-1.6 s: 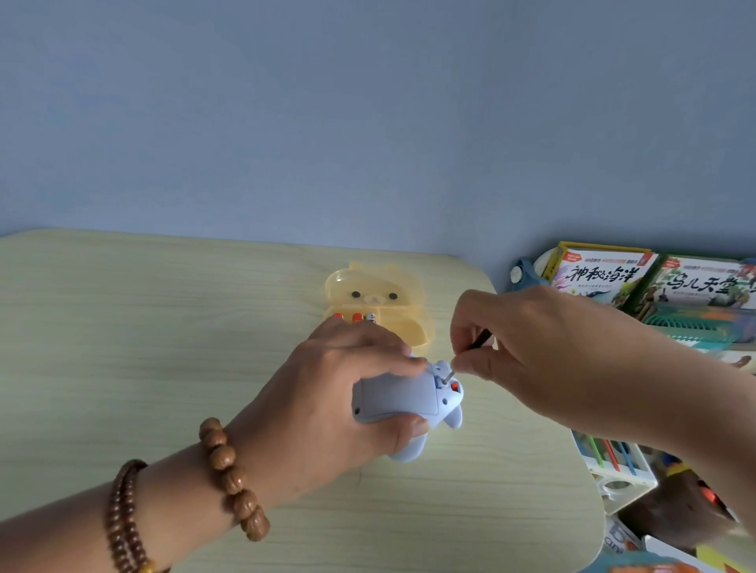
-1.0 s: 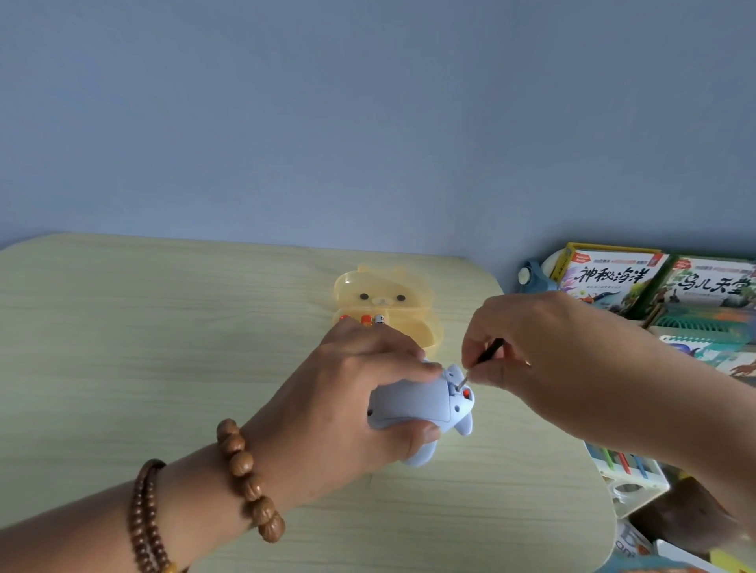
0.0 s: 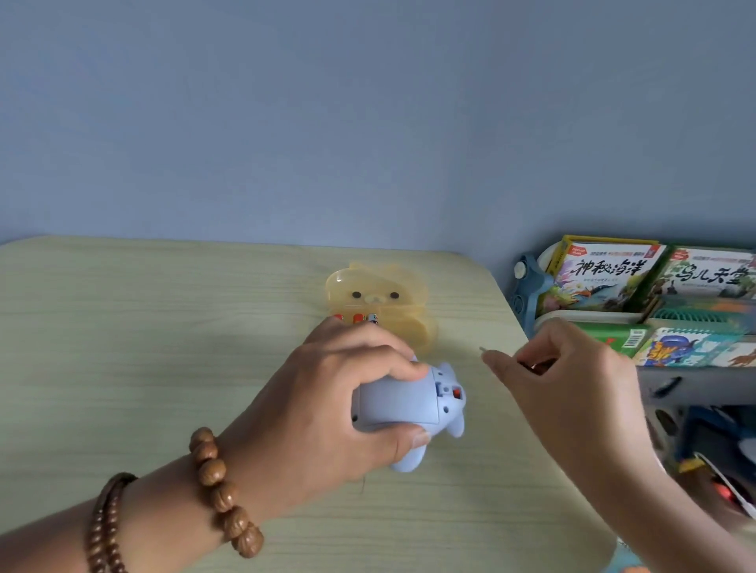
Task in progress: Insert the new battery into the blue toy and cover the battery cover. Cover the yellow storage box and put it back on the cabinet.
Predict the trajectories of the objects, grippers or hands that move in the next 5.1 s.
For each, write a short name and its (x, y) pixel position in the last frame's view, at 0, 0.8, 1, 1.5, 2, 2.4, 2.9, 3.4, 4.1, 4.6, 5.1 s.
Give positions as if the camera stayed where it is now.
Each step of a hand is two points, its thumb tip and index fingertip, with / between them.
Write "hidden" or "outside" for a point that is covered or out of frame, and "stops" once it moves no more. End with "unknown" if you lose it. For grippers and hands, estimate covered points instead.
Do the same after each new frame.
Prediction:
light blue plastic toy: (406, 406) (404, 407) (403, 408) (421, 361) (362, 248) (311, 225) (296, 247) stops
yellow bear-face storage box: (380, 312) (380, 312) (380, 312) (380, 312) (380, 312) (380, 312) (380, 312) (380, 312) (372, 386) (364, 411) (360, 430)
small black-handled screwdriver: (528, 367) (493, 384) (493, 385) (493, 389) (494, 393) (494, 393) (494, 393) (494, 393) (494, 393) (494, 393) hidden
left hand: (424, 439)/(421, 377) (421, 437)/(418, 377) (423, 439)/(418, 377) (429, 440)/(420, 298) (353, 275)/(356, 202) (308, 234)/(304, 204) (293, 261)/(289, 229) (291, 264)/(282, 237) (331, 449)/(320, 442) (311, 461)/(287, 417) (341, 479)/(351, 375)
right hand: (488, 354)/(521, 371) (473, 359)/(501, 378) (475, 360)/(479, 345) (477, 334)/(461, 389) (383, 294)/(389, 226) (322, 243)/(328, 213) (308, 264)/(315, 233) (374, 252)/(378, 227) (399, 300)/(388, 293) (417, 344)/(409, 324) (407, 486)/(399, 423)

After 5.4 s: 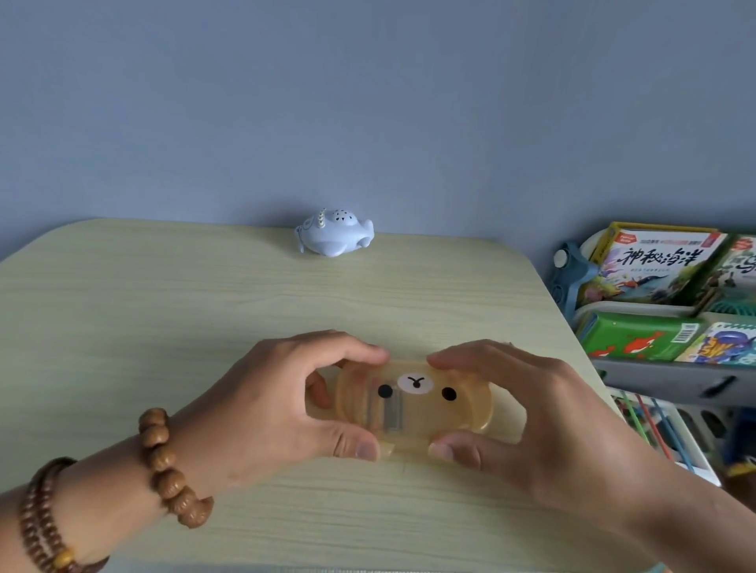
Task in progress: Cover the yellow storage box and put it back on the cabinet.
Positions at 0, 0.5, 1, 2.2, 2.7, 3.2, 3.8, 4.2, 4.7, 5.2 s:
yellow bear-face storage box: (412, 404) (426, 368) (421, 364) hidden hidden hidden hidden hidden hidden hidden
left hand: (390, 469)/(395, 351) (399, 462)/(417, 321) (409, 382)/(418, 308) unknown
right hand: (432, 458)/(426, 364) (444, 413)/(442, 341) (430, 389)/(435, 322) unknown

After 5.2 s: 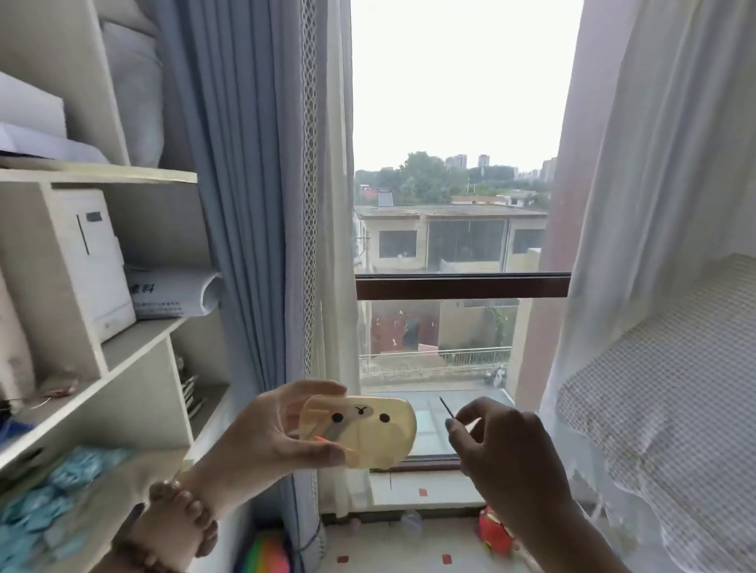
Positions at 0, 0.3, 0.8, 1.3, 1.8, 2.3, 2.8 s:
yellow bear-face storage box: (358, 431) (352, 352) (332, 297) (221, 295) (159, 307) (141, 325) (135, 330)
small black-handled screwdriver: (457, 423) (422, 357) (375, 300) (261, 296) (186, 302) (159, 310) (151, 320)
left hand: (347, 462)/(342, 392) (347, 365)/(340, 333) (336, 301)/(319, 293) (232, 299)/(205, 295) (176, 307)/(135, 309) (147, 325)/(111, 321) (136, 325)/(99, 326)
right hand: (443, 422)/(452, 424) (412, 356)/(418, 361) (370, 303)/(374, 306) (255, 295)/(258, 301) (182, 301)/(183, 306) (159, 310)/(162, 314) (149, 317)/(150, 321)

